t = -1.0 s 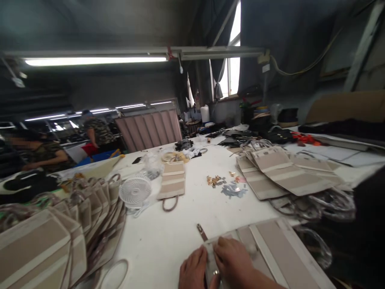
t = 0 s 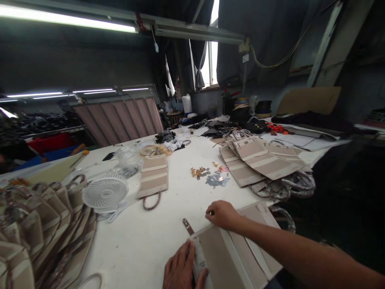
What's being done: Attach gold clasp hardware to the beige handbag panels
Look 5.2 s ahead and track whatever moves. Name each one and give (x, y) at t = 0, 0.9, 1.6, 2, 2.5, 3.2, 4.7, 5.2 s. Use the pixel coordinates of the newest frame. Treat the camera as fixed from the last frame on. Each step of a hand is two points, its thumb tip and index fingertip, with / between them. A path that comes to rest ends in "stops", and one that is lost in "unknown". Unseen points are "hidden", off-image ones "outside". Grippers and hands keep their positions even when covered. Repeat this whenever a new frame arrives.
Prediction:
beige handbag panel: (238, 249) (242, 249) (245, 258) (247, 256) (248, 256) (247, 255) (243, 253) (239, 254)
hand tool with taped handle: hidden hidden hidden hidden hidden hidden (218, 229) (200, 232)
left hand: (196, 267)/(193, 244) (200, 276)/(195, 246) (201, 268)/(195, 244) (196, 258)/(191, 239) (194, 243)/(194, 244) (201, 249)/(198, 241) (198, 244)/(198, 242) (198, 243)/(197, 241)
right hand: (209, 214)/(208, 214) (219, 184)/(217, 185) (203, 243)/(199, 245) (202, 243)/(199, 241) (201, 242)/(200, 242) (207, 241)/(203, 242) (202, 217)/(206, 219) (199, 206)/(207, 219)

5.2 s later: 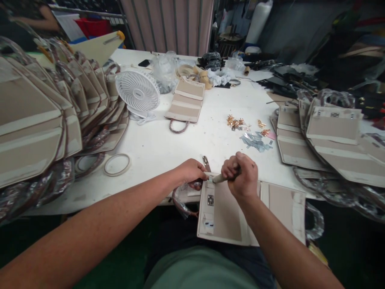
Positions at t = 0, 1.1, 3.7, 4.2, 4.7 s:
beige handbag panel: (250, 212) (237, 216) outside outside outside
beige handbag panel: (186, 100) (186, 100) (186, 100) (186, 100) (188, 111)
hand tool with taped handle: (225, 176) (206, 166) hidden (256, 168) (256, 169)
left hand: (209, 180)/(208, 178) (208, 178)/(204, 178) (210, 172)/(202, 176) (194, 153)/(192, 151) (186, 144)/(185, 147)
right hand: (240, 151)/(240, 169) (193, 163)/(203, 176) outside (236, 158)/(236, 160) (237, 159)/(236, 161)

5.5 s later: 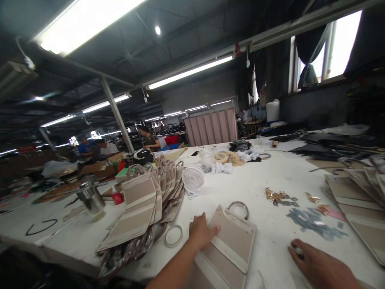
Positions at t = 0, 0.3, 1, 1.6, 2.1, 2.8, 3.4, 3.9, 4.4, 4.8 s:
beige handbag panel: (223, 257) (226, 261) outside outside outside outside outside outside outside outside
hand tool with taped handle: (299, 252) (325, 263) hidden hidden hidden hidden (290, 281) (278, 264) (289, 277) (286, 277)
left hand: (218, 228)/(205, 214) (233, 225)/(228, 220) (258, 266)/(264, 257) (263, 263)/(258, 262) (264, 267)/(260, 269) (262, 263)/(258, 255) outside/(261, 274) stops
right hand: (292, 250)/(291, 246) (287, 245)/(289, 242) outside outside outside (275, 275)/(271, 273) (278, 278)/(279, 283) (270, 268)/(274, 277) (273, 276)/(276, 286) (277, 278)/(269, 273)

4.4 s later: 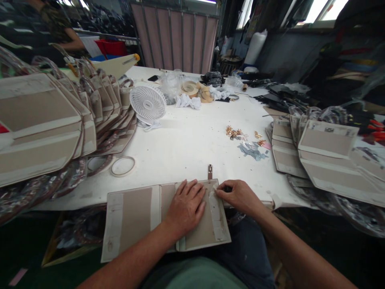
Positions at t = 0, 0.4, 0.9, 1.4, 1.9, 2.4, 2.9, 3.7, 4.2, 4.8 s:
beige handbag panel: (167, 217) (166, 217) (167, 217) (168, 218) (167, 217) (165, 213) (165, 209) (168, 216) stops
hand tool with taped handle: (228, 189) (226, 189) (221, 185) hidden hidden hidden hidden (248, 157) (223, 179) (219, 180)
small metal backing plate: hidden hidden hidden hidden hidden hidden hidden (236, 158) (212, 184) (210, 185)
right hand: (217, 190)/(217, 194) (219, 190)/(214, 188) (216, 188)/(213, 186) (217, 186)/(214, 185) (216, 190)/(214, 190) (215, 189)/(215, 192) (249, 152)/(248, 152) (239, 159)/(236, 160) (216, 185)/(212, 186) (214, 186)/(211, 186)

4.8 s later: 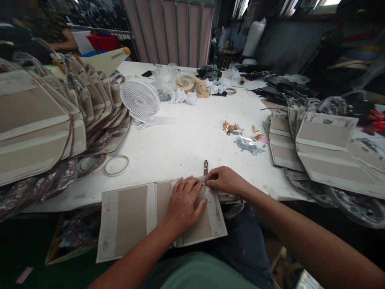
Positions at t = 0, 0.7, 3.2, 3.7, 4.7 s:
left hand: (203, 200)/(203, 183) (203, 199)/(204, 183) (203, 207)/(204, 192) (202, 195)/(206, 186) (202, 182)/(204, 186)

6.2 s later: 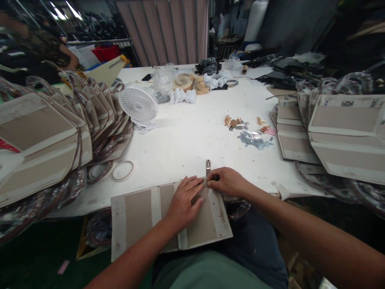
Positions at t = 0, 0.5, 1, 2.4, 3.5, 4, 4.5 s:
hand tool with taped handle: (215, 177) (222, 178) (231, 178) (213, 169) (209, 174) (208, 175) (215, 182)
left hand: (202, 197)/(207, 185) (205, 186)/(208, 186) (204, 185)/(206, 185) (203, 185)/(206, 185) (202, 182)/(199, 183) (203, 181)/(199, 182) (203, 190)/(201, 177)
right hand: (210, 183)/(208, 185) (212, 174)/(214, 174) (234, 156)/(236, 172) (206, 159)/(214, 172) (197, 165)/(208, 179) (200, 164)/(209, 178) (209, 188)/(213, 184)

